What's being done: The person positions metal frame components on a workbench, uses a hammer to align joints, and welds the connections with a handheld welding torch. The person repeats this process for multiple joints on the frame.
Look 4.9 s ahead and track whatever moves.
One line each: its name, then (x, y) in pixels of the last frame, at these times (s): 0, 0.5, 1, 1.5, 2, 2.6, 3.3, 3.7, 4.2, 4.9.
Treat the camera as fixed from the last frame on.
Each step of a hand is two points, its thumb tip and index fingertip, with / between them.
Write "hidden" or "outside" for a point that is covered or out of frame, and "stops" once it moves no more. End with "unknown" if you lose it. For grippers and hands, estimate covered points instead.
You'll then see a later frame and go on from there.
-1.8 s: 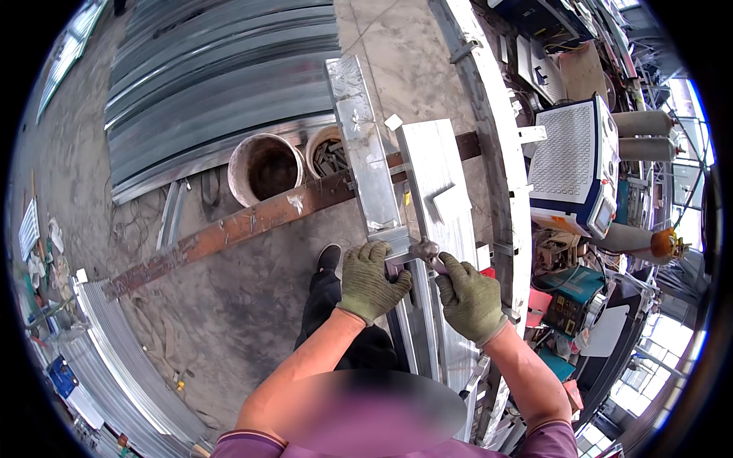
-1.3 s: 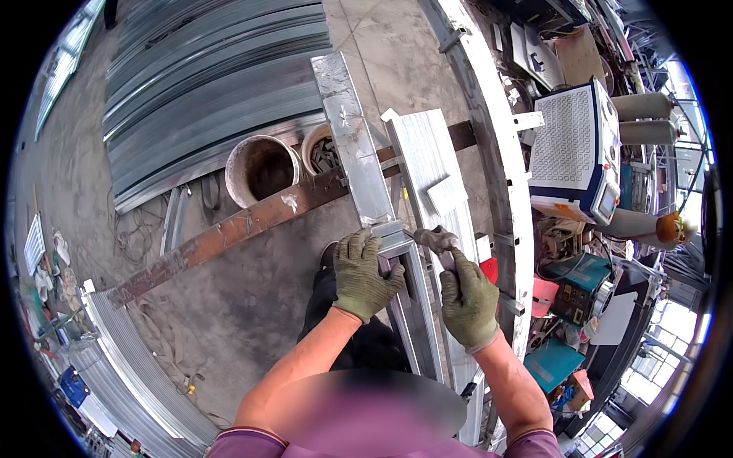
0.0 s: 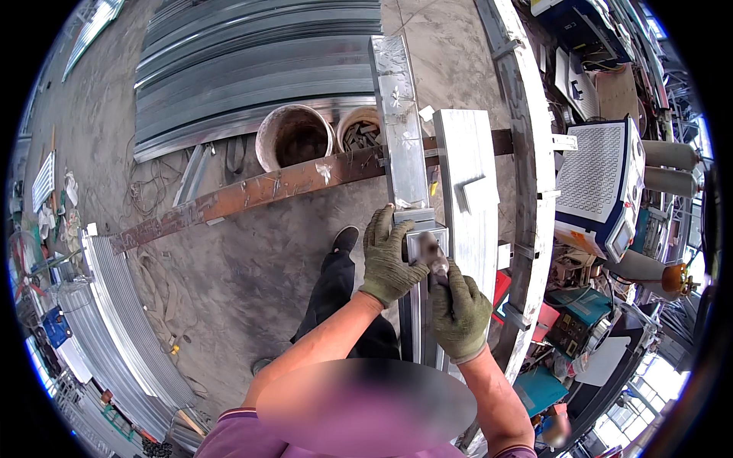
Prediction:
ball-peen hammer: (438, 263) (433, 258) (454, 312) (466, 326) (465, 316) (460, 316) (461, 316) (476, 315) (471, 298) (441, 270)
left hand: (429, 261)/(411, 224) (423, 256)/(407, 223) (412, 256)/(400, 219) (406, 204)/(398, 193) (407, 199)/(399, 199) (396, 189)/(388, 189) (386, 188)/(381, 189) (398, 188)/(404, 192) (394, 247)/(390, 215) (428, 267)/(404, 236)
right hand: (436, 285)/(448, 261) (435, 282)/(443, 260) (450, 329)/(455, 316) (459, 335)/(464, 330) (460, 325)/(464, 322) (456, 325)/(459, 316) (456, 327)/(459, 319) (471, 324)/(464, 325) (463, 316)/(463, 311) (437, 289)/(446, 270)

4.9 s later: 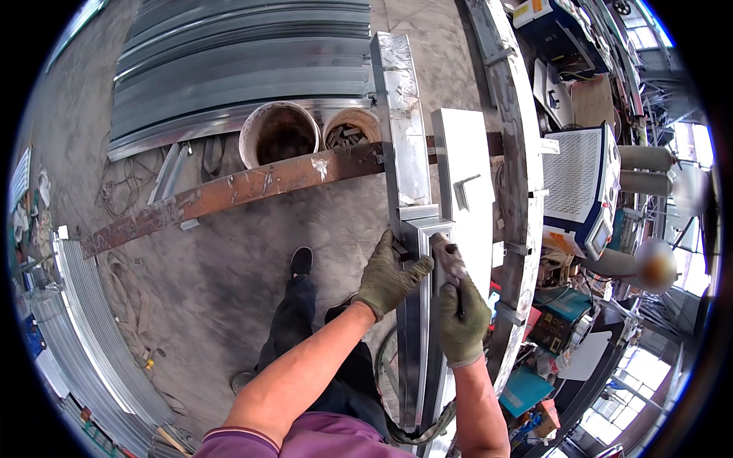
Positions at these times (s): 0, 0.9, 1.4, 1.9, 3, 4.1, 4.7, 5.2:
ball-peen hammer: (450, 266) (439, 274) (450, 282) (440, 265) (450, 274) (452, 294) (432, 294) (445, 271)
left hand: (435, 264)/(405, 235) (425, 270)/(397, 213) (421, 253)/(410, 215) (419, 238)/(418, 220) (418, 240)/(415, 211) (397, 221)/(392, 206) (395, 224)/(392, 210) (407, 225)/(406, 211)
right hand: (448, 285)/(454, 266) (435, 295)/(442, 280) (442, 301)/(446, 292) (435, 283)/(440, 271) (447, 288)/(452, 282) (450, 307)/(450, 299) (430, 315)/(431, 296) (430, 301)/(449, 275)

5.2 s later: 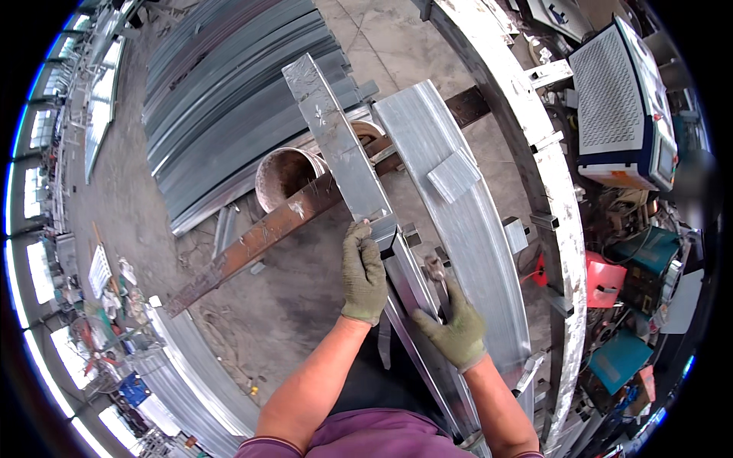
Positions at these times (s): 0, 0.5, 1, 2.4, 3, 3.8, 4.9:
ball-peen hammer: (438, 278) (442, 268) hidden hidden hidden hidden (458, 262)
left hand: (371, 244)/(369, 229) (389, 243)/(381, 228) (392, 245)/(380, 224) (413, 262)/(366, 231) (409, 266)/(370, 231) (388, 245)/(379, 236) (394, 248)/(376, 223)
right hand: (419, 315)/(448, 280) (422, 294)/(448, 266) (423, 288)/(449, 270) (436, 286)/(455, 272) (442, 290)/(457, 273) (421, 292)/(447, 273) (450, 285)/(461, 273)

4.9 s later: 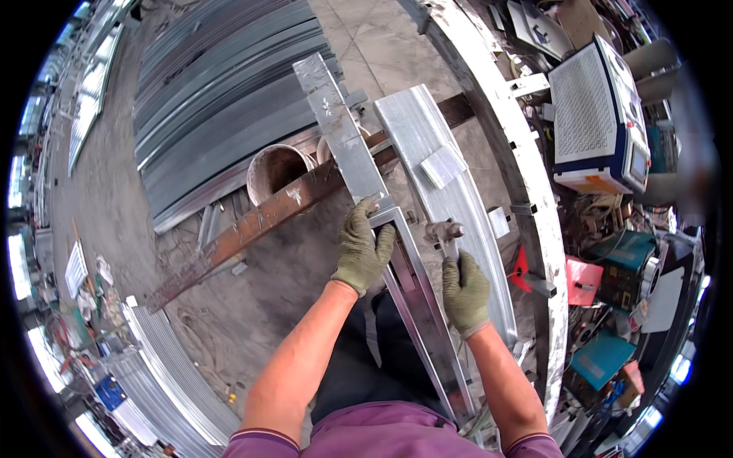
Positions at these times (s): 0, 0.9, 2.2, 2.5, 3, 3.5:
ball-peen hammer: (448, 240) (417, 221) (430, 217) (418, 218) (418, 222) (487, 222)
left hand: (388, 228)/(373, 204) (406, 244)/(356, 219) (428, 253)/(385, 236) (421, 256)/(382, 237) (422, 257)/(380, 237) (405, 256)/(363, 216)
right hand: (442, 261)/(451, 252) (417, 243)/(427, 236) (431, 241)/(439, 240) (421, 248)/(431, 245) (417, 245)/(430, 241) (482, 240)/(494, 234)

